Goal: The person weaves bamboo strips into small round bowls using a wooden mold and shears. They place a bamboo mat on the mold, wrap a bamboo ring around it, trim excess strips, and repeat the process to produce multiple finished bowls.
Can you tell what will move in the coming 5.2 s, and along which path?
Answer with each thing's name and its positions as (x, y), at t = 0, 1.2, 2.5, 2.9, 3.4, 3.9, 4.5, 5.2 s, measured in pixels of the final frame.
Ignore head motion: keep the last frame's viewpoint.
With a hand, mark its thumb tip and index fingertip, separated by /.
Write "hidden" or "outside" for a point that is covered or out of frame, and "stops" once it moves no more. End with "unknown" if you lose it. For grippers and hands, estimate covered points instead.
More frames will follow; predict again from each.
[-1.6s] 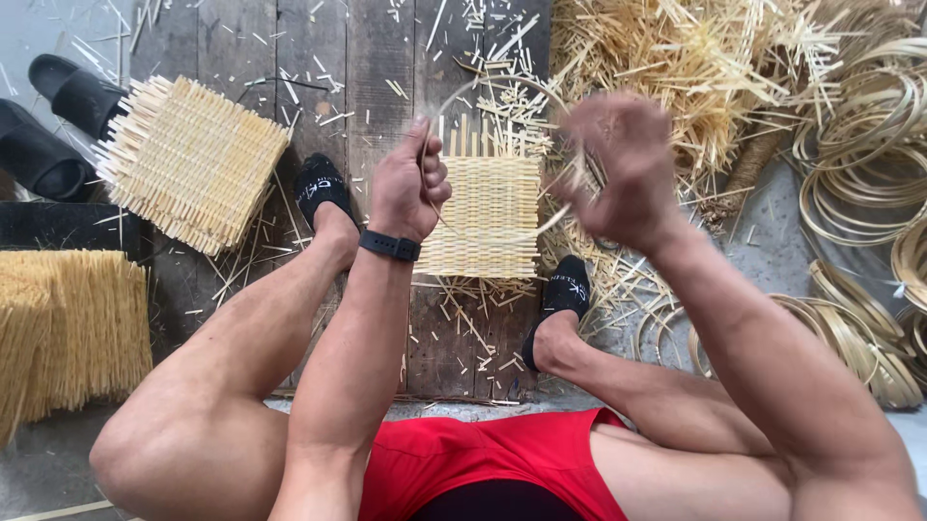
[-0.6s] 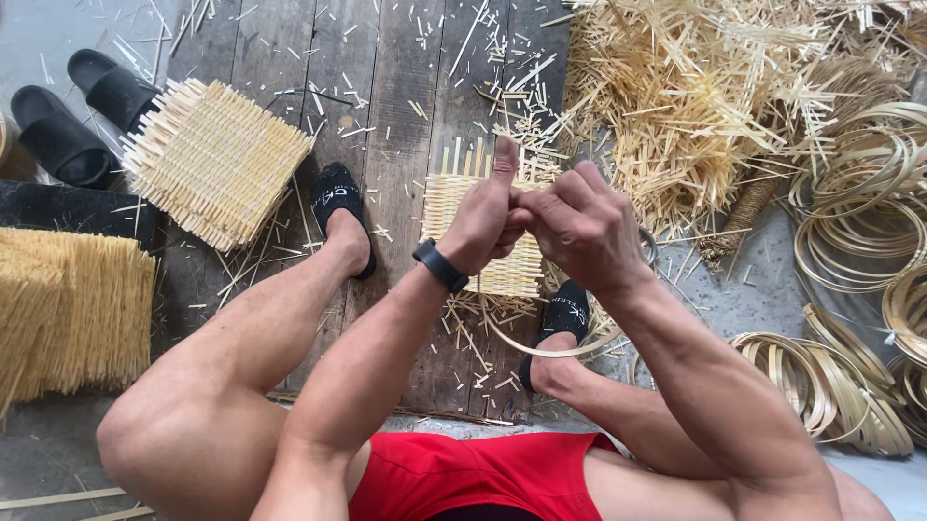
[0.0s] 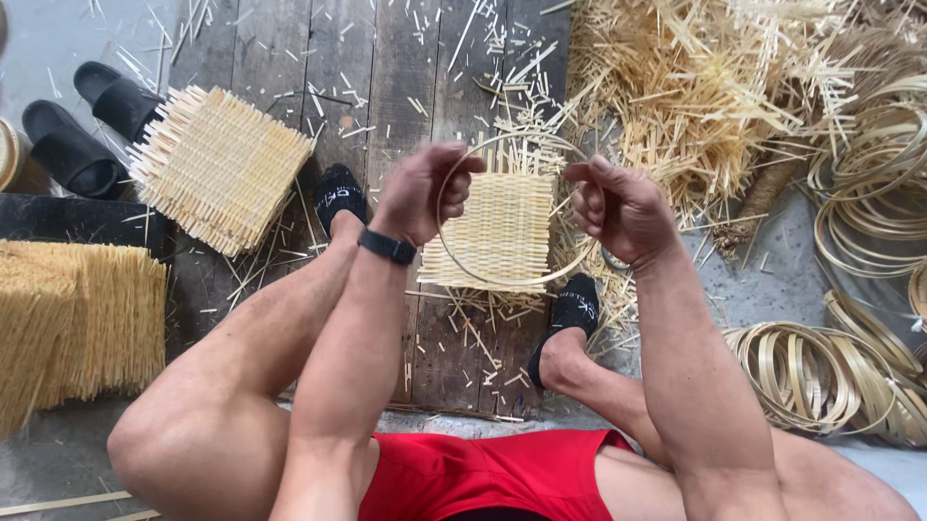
bamboo ring: (519, 210) (489, 240) (487, 245) (498, 236) (489, 248) (477, 273) (473, 266) (496, 245)
woven bamboo mat: (490, 229) (490, 229) (490, 229) (503, 216) (506, 224) (487, 264) (485, 260) (507, 241)
left hand: (454, 145)/(473, 167) (442, 226)/(436, 215) (443, 231)/(436, 225) (493, 195)/(497, 184) (484, 206)/(486, 199) (474, 214)/(473, 216) (480, 209)/(466, 196) (481, 289)/(483, 279)
right hand: (600, 157)/(568, 176) (533, 233)/(539, 222) (533, 239)/(539, 230) (451, 296)/(456, 239) (447, 291)/(446, 267) (487, 213)/(493, 223) (506, 199)/(505, 208) (614, 256)/(626, 247)

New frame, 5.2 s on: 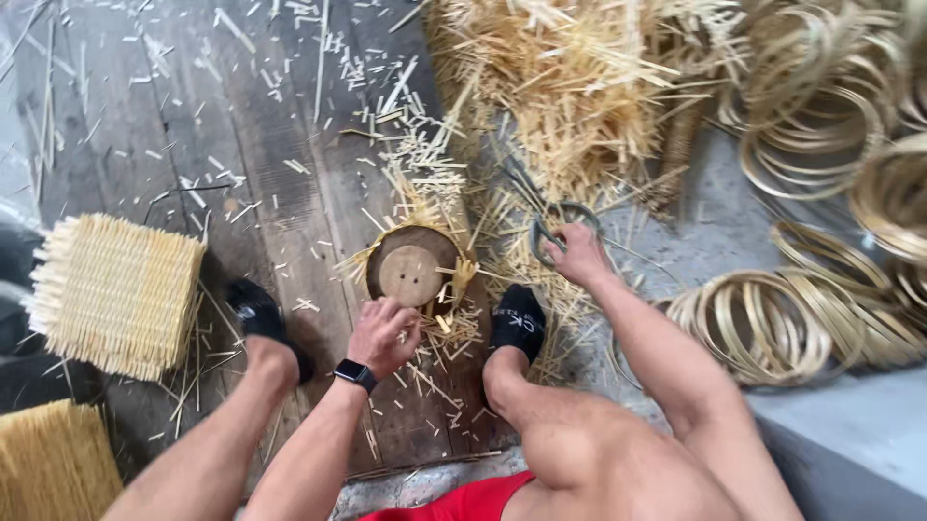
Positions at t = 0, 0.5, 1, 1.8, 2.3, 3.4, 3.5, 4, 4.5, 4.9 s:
bamboo ring: (416, 272) (415, 258) (423, 262) (435, 261) (435, 256) (425, 266) stops
woven bamboo mat: (416, 271) (416, 251) (424, 259) (434, 255) (437, 255) hidden hidden hidden hidden hidden
round wooden mold: (413, 272) (416, 257) (424, 262) (435, 258) (436, 255) (429, 264) (435, 266) stops
metal shears: (547, 214) (554, 237) (488, 279) (517, 251) (499, 241) (499, 241) (491, 241) (496, 242) stops
left hand: (414, 321)/(412, 311) (449, 275)/(401, 228) (452, 271)/(396, 229) (465, 276)/(423, 226) (455, 283)/(433, 221) (461, 289)/(426, 232) (460, 294)/(435, 233) (456, 299)/(438, 239) (455, 292)/(416, 233) (441, 307)/(436, 237)
right hand: (545, 243)/(554, 230) (546, 280)/(552, 272) (474, 288)/(484, 301) (540, 264)/(550, 251) (524, 255)/(543, 239) (517, 253)/(533, 233) (515, 252)/(538, 236) (527, 242)/(535, 238) (519, 246)/(530, 240) (517, 246)/(532, 228)

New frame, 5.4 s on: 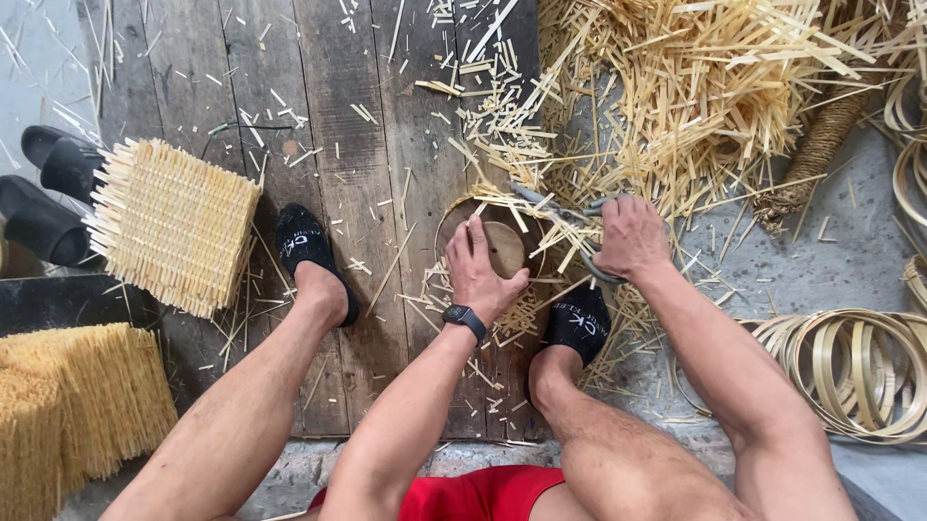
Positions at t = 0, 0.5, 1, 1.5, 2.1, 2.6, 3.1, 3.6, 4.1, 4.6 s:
bamboo ring: (492, 247) (492, 249) (494, 250) (495, 256) (497, 270) (502, 273) (499, 267) (503, 242) (505, 217) (454, 272)
round wooden mold: (495, 249) (497, 251) (498, 254) (499, 262) (494, 275) (499, 275) (497, 269) (501, 241) (517, 230) (563, 262)
metal shears: (571, 219) (561, 226) (557, 225) (561, 228) (663, 195) stops
left hand: (526, 274)/(474, 209) (523, 280)/(493, 213) (508, 292)/(510, 219) (487, 303)/(525, 239) (506, 218)/(495, 212) (488, 201)/(484, 196) (458, 248)/(446, 245) (478, 266)/(481, 267) (475, 233)/(480, 211) (413, 266)/(417, 268)
right hand: (594, 237)/(615, 217) (595, 238)/(608, 228) (578, 239)/(607, 220) (598, 241)/(605, 224) (560, 259)/(568, 244) (542, 262)/(557, 251) (544, 264)/(548, 259) (534, 267)/(529, 271) (505, 247)/(533, 221) (595, 269)/(570, 244)

